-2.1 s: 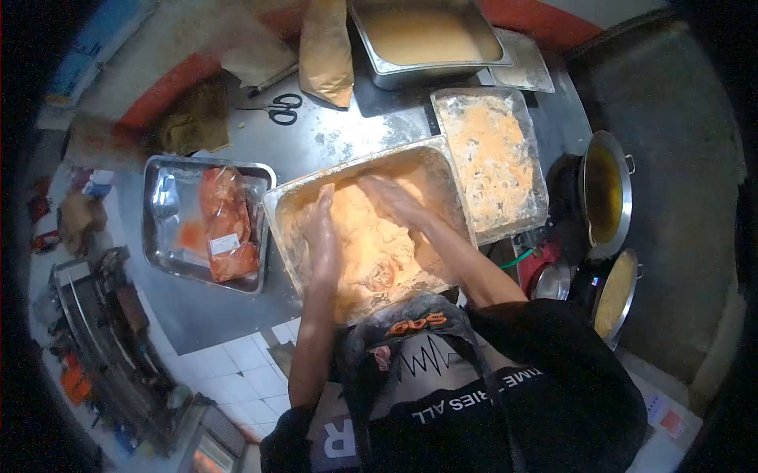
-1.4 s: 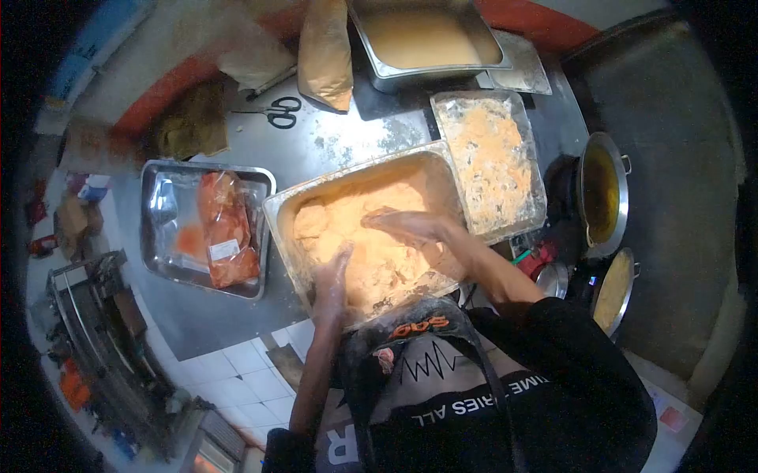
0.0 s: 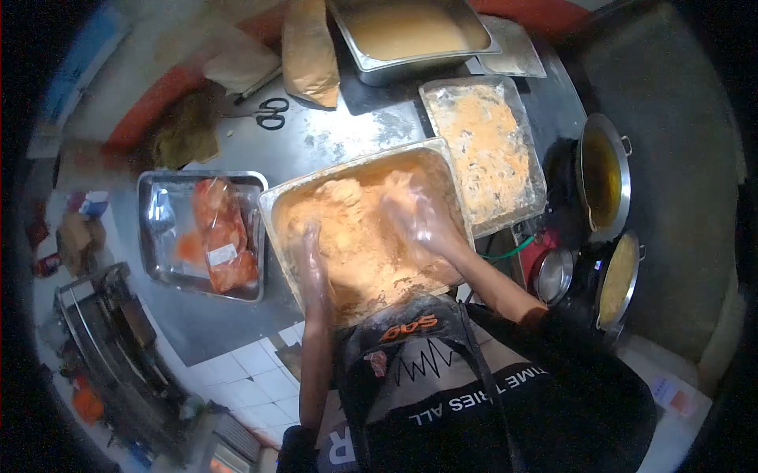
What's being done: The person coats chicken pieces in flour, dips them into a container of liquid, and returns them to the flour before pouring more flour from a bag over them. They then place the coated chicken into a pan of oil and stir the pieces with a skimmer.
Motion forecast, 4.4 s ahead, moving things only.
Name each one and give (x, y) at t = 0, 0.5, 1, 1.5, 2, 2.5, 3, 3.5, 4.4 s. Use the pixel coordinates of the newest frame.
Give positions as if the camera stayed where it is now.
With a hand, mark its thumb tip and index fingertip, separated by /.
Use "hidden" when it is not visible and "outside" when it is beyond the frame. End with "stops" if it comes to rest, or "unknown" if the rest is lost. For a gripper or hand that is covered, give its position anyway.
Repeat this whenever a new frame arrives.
left hand: (305, 231)/(308, 220) (313, 249)/(311, 232) (336, 236)/(341, 228) (300, 231)/(307, 217) (318, 255)/(317, 239) (336, 240)/(336, 236) (323, 248)/(317, 227) (310, 264)/(314, 249) (334, 232)/(323, 210)
right hand: (392, 202)/(377, 197) (379, 211)/(363, 201) (354, 219)/(342, 221) (374, 201)/(371, 186) (381, 238)/(367, 223) (372, 224)/(361, 224) (379, 194)/(379, 192) (386, 236)/(377, 204) (379, 197)/(383, 184)

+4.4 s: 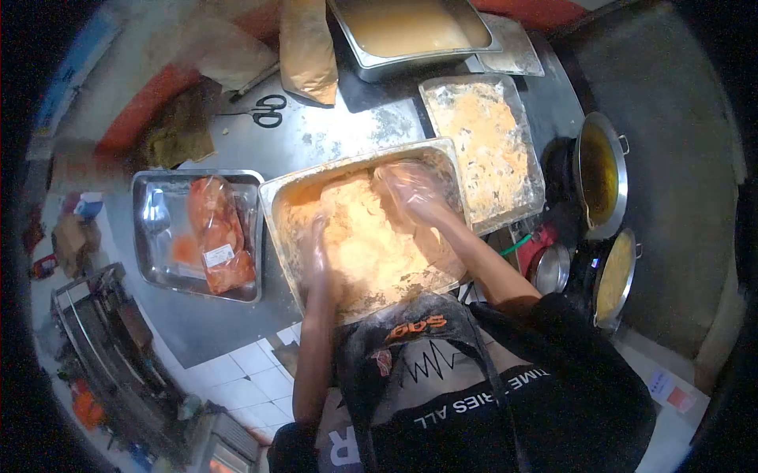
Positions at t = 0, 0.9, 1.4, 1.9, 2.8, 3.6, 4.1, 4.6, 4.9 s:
left hand: (334, 232)/(322, 209) (324, 223)/(334, 215) (322, 223)/(335, 213) (333, 267)/(327, 250) (317, 222)/(322, 216) (327, 234)/(337, 226) (323, 248)/(332, 241) (322, 258)/(328, 244) (301, 223)/(315, 212)
right hand: (379, 196)/(383, 182) (373, 229)/(362, 220) (366, 186)/(371, 179) (389, 222)/(379, 205) (373, 196)/(376, 189) (365, 224)/(351, 220) (384, 229)/(382, 225) (388, 260)/(386, 232) (380, 192)/(380, 174)

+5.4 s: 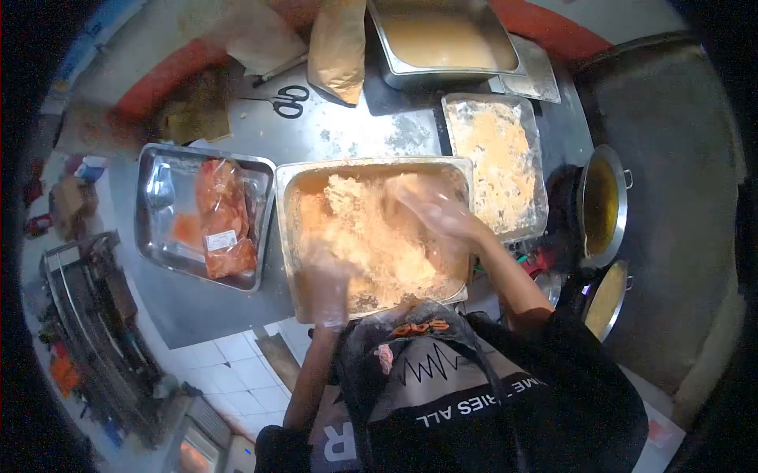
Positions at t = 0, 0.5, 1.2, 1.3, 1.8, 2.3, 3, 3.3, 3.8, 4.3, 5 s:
flour-coated chicken piece: hidden hidden hidden hidden hidden hidden (396, 233) (387, 235) (393, 250) (393, 248) (623, 245)
flour-coated chicken piece: hidden hidden hidden hidden hidden hidden (336, 194) (337, 196) (337, 212) (352, 235) (535, 219)
left hand: (348, 257)/(319, 231) (313, 225)/(341, 219) (312, 251)/(305, 235) (331, 254)/(332, 240) (324, 229)/(342, 215) (325, 272)/(308, 253) (339, 218)/(332, 208) (338, 220)/(329, 211) (348, 234)/(334, 231) (363, 251)/(350, 244) (563, 237)/(569, 217)
right hand: (397, 211)/(391, 198) (374, 239)/(369, 216) (397, 188)/(392, 175) (393, 210)/(386, 192) (386, 235)/(388, 213) (398, 250)/(393, 232) (413, 248)/(419, 224) (399, 246)/(404, 223) (414, 243)/(406, 224) (399, 256)/(408, 228) (622, 247)/(619, 245)

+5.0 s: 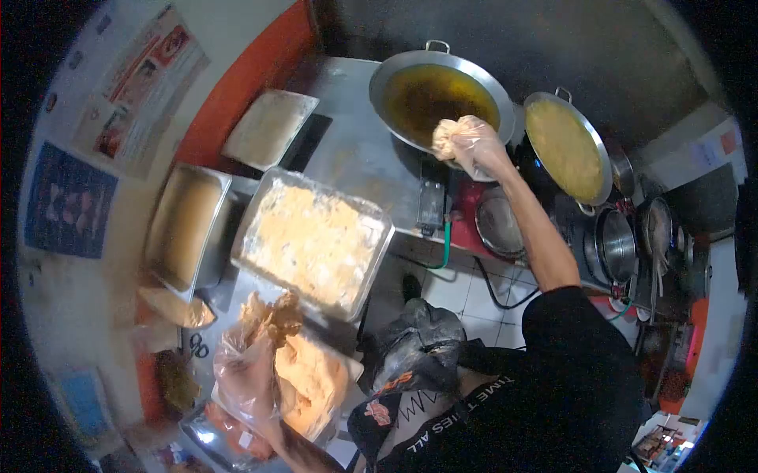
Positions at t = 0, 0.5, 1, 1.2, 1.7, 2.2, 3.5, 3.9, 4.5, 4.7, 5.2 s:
flour-coated chicken piece: (445, 140) (465, 113) (476, 104) (476, 104) hidden hidden hidden hidden hidden hidden hidden
flour-coated chicken piece: (277, 317) (413, 109) (441, 118) (456, 99) hidden hidden hidden hidden hidden hidden hidden
flour-coated chicken piece: hidden hidden hidden hidden hidden (265, 380) (260, 382) (257, 379) (421, 110) (454, 84) (452, 48)
flour-coated chicken piece: hidden hidden hidden hidden hidden (256, 407) (242, 401) (262, 397) (245, 322) (289, 226) (411, 97)
left hand: (263, 337)/(251, 320) (423, 100)/(412, 95) (444, 92)/(438, 92) (446, 56)/(437, 56) (224, 375)/(217, 366) (265, 406)/(254, 403) (246, 404)/(243, 400) (248, 395)/(248, 391) (250, 343)/(215, 331) (287, 251)/(262, 230) (407, 96)/(398, 94)
right hand: (450, 138)/(450, 140) (477, 102)/(480, 97) (535, 223)/(528, 223) (502, 241)/(494, 229) (374, 320)/(350, 295) (265, 373)/(259, 355) (276, 375)/(251, 368) (266, 380)/(243, 369) (426, 111)/(429, 102) (447, 77)/(449, 78) (494, 73)/(492, 66)

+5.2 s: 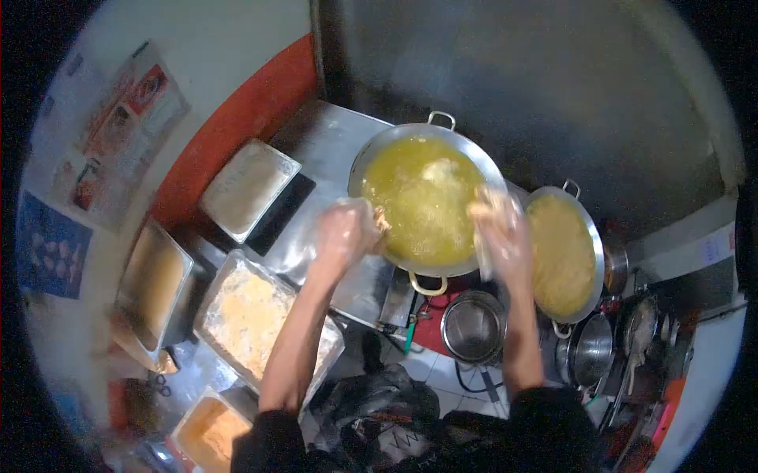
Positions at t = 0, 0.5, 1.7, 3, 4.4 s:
flour-coated chicken piece: (377, 227) (379, 207) hidden hidden hidden
flour-coated chicken piece: hidden hidden (235, 439) (249, 441) (439, 250)
flour-coated chicken piece: hidden hidden (218, 457) (235, 447) (213, 391)
left hand: (372, 227)/(362, 222) (366, 170)/(358, 165) (224, 464)/(219, 458) (247, 463)/(238, 451) (221, 411)/(209, 398)
right hand: (482, 219)/(485, 204) (448, 327)/(458, 303) (235, 436)/(234, 433) (245, 442)/(248, 433) (437, 250)/(447, 237)

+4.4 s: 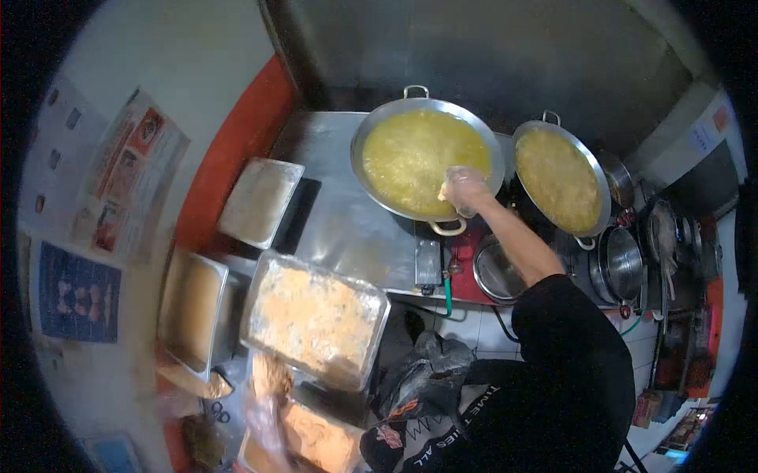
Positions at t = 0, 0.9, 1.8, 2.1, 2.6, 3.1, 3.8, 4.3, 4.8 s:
flour-coated chicken piece: (271, 374) (448, 137) hidden hidden hidden hidden hidden hidden hidden
flour-coated chicken piece: hidden hidden hidden (337, 431) (326, 417) (305, 435) (372, 257) (427, 194) (438, 186)
flour-coated chicken piece: hidden hidden (286, 456) (301, 442) (307, 438) (289, 468) (274, 440) (317, 218) (396, 143)
left hand: (283, 391)/(269, 384) (463, 137)/(457, 130) (273, 472)/(273, 466) (298, 451)/(296, 443) (303, 441)/(288, 432) (286, 472)/(273, 463) (280, 446)/(259, 440) (323, 228)/(310, 208) (391, 137)/(389, 131)
right hand: (446, 191)/(451, 179) (550, 250)/(554, 236) (323, 453)/(312, 443) (335, 445)/(329, 442) (315, 436)/(315, 433) (302, 454)/(292, 446) (368, 283)/(368, 267) (446, 188)/(443, 173) (542, 243)/(544, 231)

